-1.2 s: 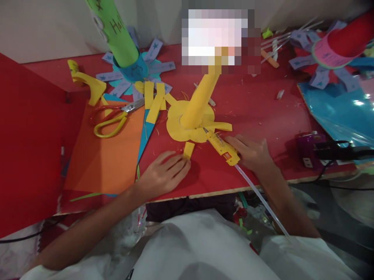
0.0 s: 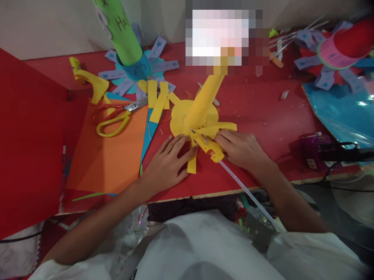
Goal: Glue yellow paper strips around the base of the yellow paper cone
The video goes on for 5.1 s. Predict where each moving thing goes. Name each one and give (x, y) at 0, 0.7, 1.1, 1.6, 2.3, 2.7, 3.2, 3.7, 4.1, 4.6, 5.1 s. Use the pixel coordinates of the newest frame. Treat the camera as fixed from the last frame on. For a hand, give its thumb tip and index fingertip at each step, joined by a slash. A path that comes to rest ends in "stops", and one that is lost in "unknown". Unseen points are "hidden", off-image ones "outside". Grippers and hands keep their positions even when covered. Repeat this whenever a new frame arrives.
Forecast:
yellow hot glue gun: (209, 146) (217, 147) (209, 146) (218, 147) (219, 148) (216, 149) (216, 151) (217, 152) (217, 151) (219, 152) (222, 151)
yellow paper strip: (192, 159) (192, 158) (193, 158) (193, 158) (192, 158) (187, 161) (193, 144) (195, 144) (194, 142) (195, 142) (196, 147)
left hand: (187, 167)/(196, 149) (186, 166)/(196, 150) (187, 166)/(196, 150) (186, 166)/(196, 149) (187, 166)/(195, 149) (176, 160)/(189, 157) (186, 144)/(199, 143) (185, 146)/(200, 142) (186, 144)/(198, 140) (187, 144)/(192, 142) (188, 143)/(193, 139)
right hand: (219, 143)/(218, 146) (227, 142)/(226, 145) (219, 141)/(220, 147) (231, 142)/(230, 147) (231, 143)/(231, 148) (229, 145)/(227, 149) (229, 145)/(226, 149) (231, 146)/(227, 150) (230, 146)/(228, 151) (229, 147)/(229, 150) (232, 147)/(224, 143)

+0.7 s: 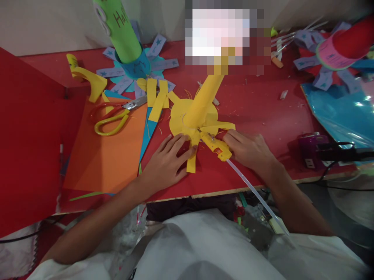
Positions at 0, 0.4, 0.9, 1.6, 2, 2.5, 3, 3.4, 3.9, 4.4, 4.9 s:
yellow hot glue gun: (216, 146) (208, 146) (217, 147) (219, 148) (215, 149) (215, 151) (216, 151) (216, 151) (218, 151) (221, 150) (222, 150)
yellow paper strip: (192, 158) (192, 158) (192, 158) (191, 158) (187, 161) (193, 143) (194, 144) (194, 142) (194, 142) (195, 146) (194, 143)
left hand: (185, 166)/(196, 149) (186, 166)/(195, 149) (185, 165)/(195, 148) (186, 165)/(194, 149) (175, 159)/(189, 156) (185, 144)/(199, 142) (185, 145)/(200, 142) (186, 144)/(197, 140) (186, 143)/(191, 141) (187, 143)/(192, 138) (188, 140)/(193, 137)
right hand: (227, 142)/(225, 144) (218, 141)/(219, 146) (230, 142)/(229, 147) (230, 143)/(230, 147) (228, 145)/(226, 149) (228, 145)/(225, 149) stops

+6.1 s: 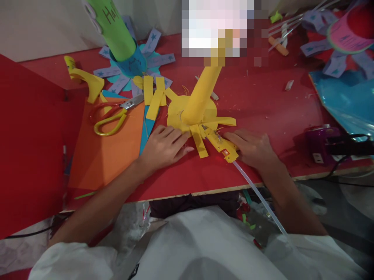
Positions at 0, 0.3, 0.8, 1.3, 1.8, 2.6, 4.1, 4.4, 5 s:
yellow hot glue gun: (223, 146) (222, 146) (222, 146) (217, 146) (214, 145) (212, 146) (212, 145) (218, 145) (219, 149)
left hand: (193, 149)/(189, 136) (195, 153)/(193, 140) (192, 150)/(193, 141) (190, 149)/(192, 140) (189, 149)/(193, 139) (179, 138)/(180, 133) (184, 144)/(190, 136) (184, 144)/(190, 135) (178, 126)/(179, 112)

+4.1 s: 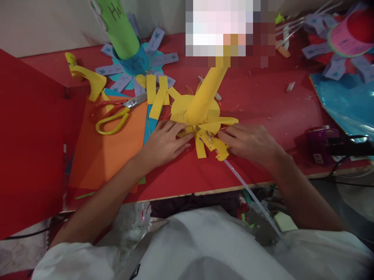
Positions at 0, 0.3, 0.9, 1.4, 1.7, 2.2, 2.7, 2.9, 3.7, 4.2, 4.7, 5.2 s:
yellow hot glue gun: (214, 145) (221, 144) (222, 148) (251, 139) (257, 137) (262, 134) (256, 135) (254, 135) (252, 136) (245, 139) (219, 147) (206, 145)
yellow paper cone with round base: (200, 103) (200, 103) (200, 103) (208, 100) (207, 94) (201, 90) (200, 103) (200, 103) (200, 94) (195, 103) stops
yellow paper strip: (228, 121) (228, 121) (228, 121) (224, 116) (231, 114) (213, 85) (214, 82) (215, 82) (220, 92) stops
yellow paper strip: (200, 145) (200, 145) (200, 145) (204, 143) (210, 144) (224, 120) (224, 119) (223, 118) (220, 127) (212, 127) stops
left hand: (187, 144)/(193, 135) (187, 143)/(193, 135) (182, 125)/(183, 111) (213, 104)/(215, 83) (213, 100)/(211, 83) (222, 91)/(201, 63) (197, 92)/(195, 72) (169, 89)/(168, 83) (216, 94)/(219, 61) (163, 102)/(155, 81) (156, 121)/(165, 110) (152, 122)/(161, 118)
right hand: (233, 139)/(220, 139) (238, 139)/(226, 139) (235, 141)/(224, 138) (245, 131)/(243, 131) (252, 129)/(248, 127) (257, 128)/(256, 125) (248, 130)/(251, 126) (250, 131)/(248, 128) (248, 132)/(246, 128) (241, 134)/(242, 127) (231, 139)/(225, 142) (220, 135)/(218, 142)

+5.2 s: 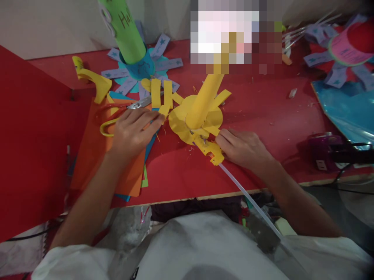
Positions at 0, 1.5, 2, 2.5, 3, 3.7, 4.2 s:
yellow hot glue gun: (209, 149) (208, 149) (214, 149) (224, 152) (215, 153) (210, 148) (206, 148)
yellow paper strip: (164, 111) (171, 127) (172, 127) (190, 138) (191, 139) (189, 147) (189, 147)
left hand: (156, 125)/(165, 122) (161, 132)/(167, 132) (161, 133)/(168, 133) (188, 149)/(187, 155) (189, 153)/(192, 157) (182, 148)/(190, 147) (182, 149)/(188, 147)
right hand: (223, 139)/(221, 146) (223, 138)/(220, 146) (230, 139)/(227, 147) (234, 144)/(227, 145) (228, 143)/(219, 143) (228, 142)/(218, 145) (223, 141)/(215, 144)

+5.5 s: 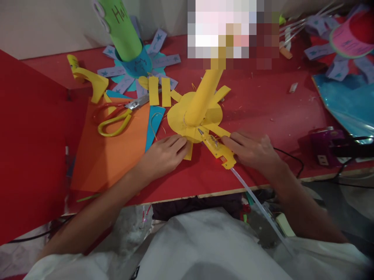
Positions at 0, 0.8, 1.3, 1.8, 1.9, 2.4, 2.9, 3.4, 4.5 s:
yellow hot glue gun: (219, 150) (239, 149) (240, 148) (237, 147) (237, 146) (237, 146) (220, 148) (208, 141) (213, 144)
yellow paper cone with round base: (199, 105) (206, 93) (207, 82) (205, 91) (206, 90) (202, 101) stops
yellow paper strip: (221, 94) (222, 88) hidden hidden hidden (182, 86) stops
yellow paper strip: (218, 130) (212, 121) (227, 95) (221, 89) stops
yellow paper strip: (189, 145) (191, 143) (215, 124) (229, 125) (230, 125) (226, 124) stops
yellow paper strip: (154, 91) (154, 91) (154, 91) (154, 91) (154, 91) (154, 85) (154, 93) (153, 93) (163, 92)
left hand: (181, 148)/(187, 144) (217, 94)/(218, 71) (222, 82)/(212, 61) (224, 90)/(212, 64) (222, 92)/(212, 63) (165, 104)/(158, 83) (147, 98)/(154, 93) (140, 103)/(152, 90) (145, 106)/(155, 91)
right hand: (233, 142)/(223, 142) (240, 142)/(236, 138) (239, 142)/(236, 137) unknown

